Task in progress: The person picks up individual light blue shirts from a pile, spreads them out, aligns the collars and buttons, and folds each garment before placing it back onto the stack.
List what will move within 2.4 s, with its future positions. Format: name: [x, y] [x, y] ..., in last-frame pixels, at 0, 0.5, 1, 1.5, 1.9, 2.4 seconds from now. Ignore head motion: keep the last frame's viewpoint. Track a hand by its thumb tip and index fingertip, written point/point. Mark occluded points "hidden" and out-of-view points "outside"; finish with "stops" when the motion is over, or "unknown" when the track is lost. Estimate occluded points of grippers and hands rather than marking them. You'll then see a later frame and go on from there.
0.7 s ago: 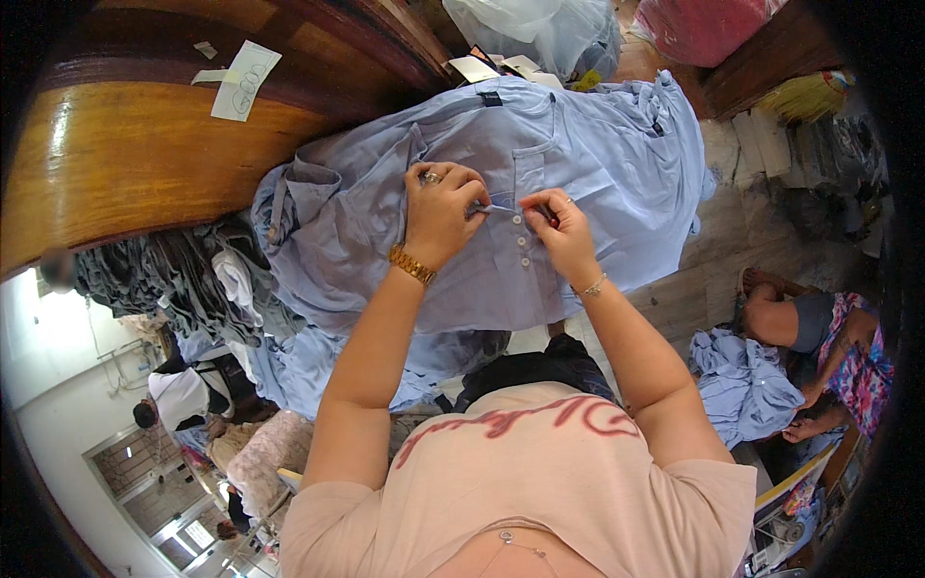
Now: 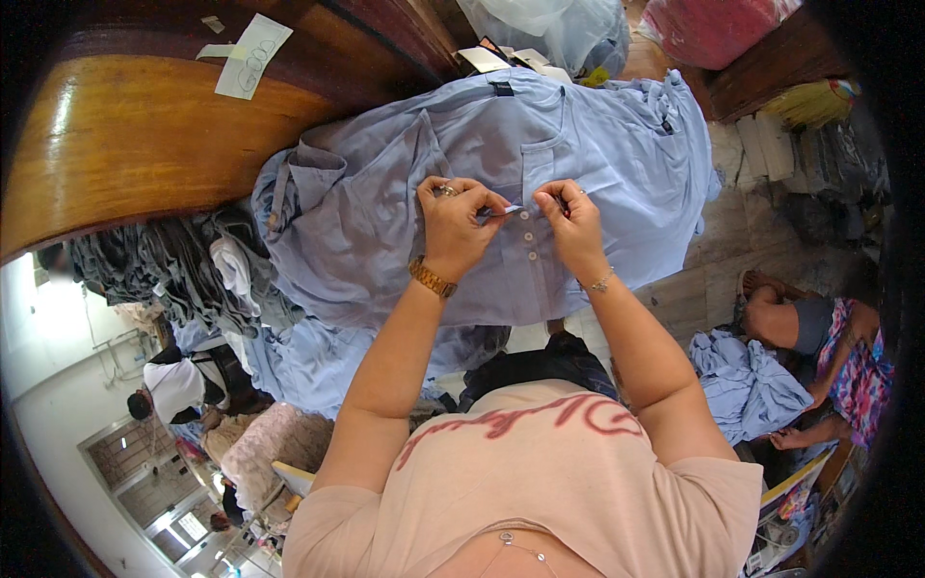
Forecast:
small metal thread snips: [561, 207] [543, 222] [554, 217] [531, 228] [531, 225] [577, 210]
left hand: [504, 214]/[501, 212] [503, 220]/[502, 222] [511, 222]/[509, 228] [512, 224]/[509, 228] [512, 225]/[506, 230] [517, 216]/[512, 210]
right hand: [538, 197]/[541, 195] [525, 218]/[528, 211] [538, 211]/[551, 201] [532, 231]/[542, 234] [529, 229]/[539, 236] [559, 207]/[563, 206]

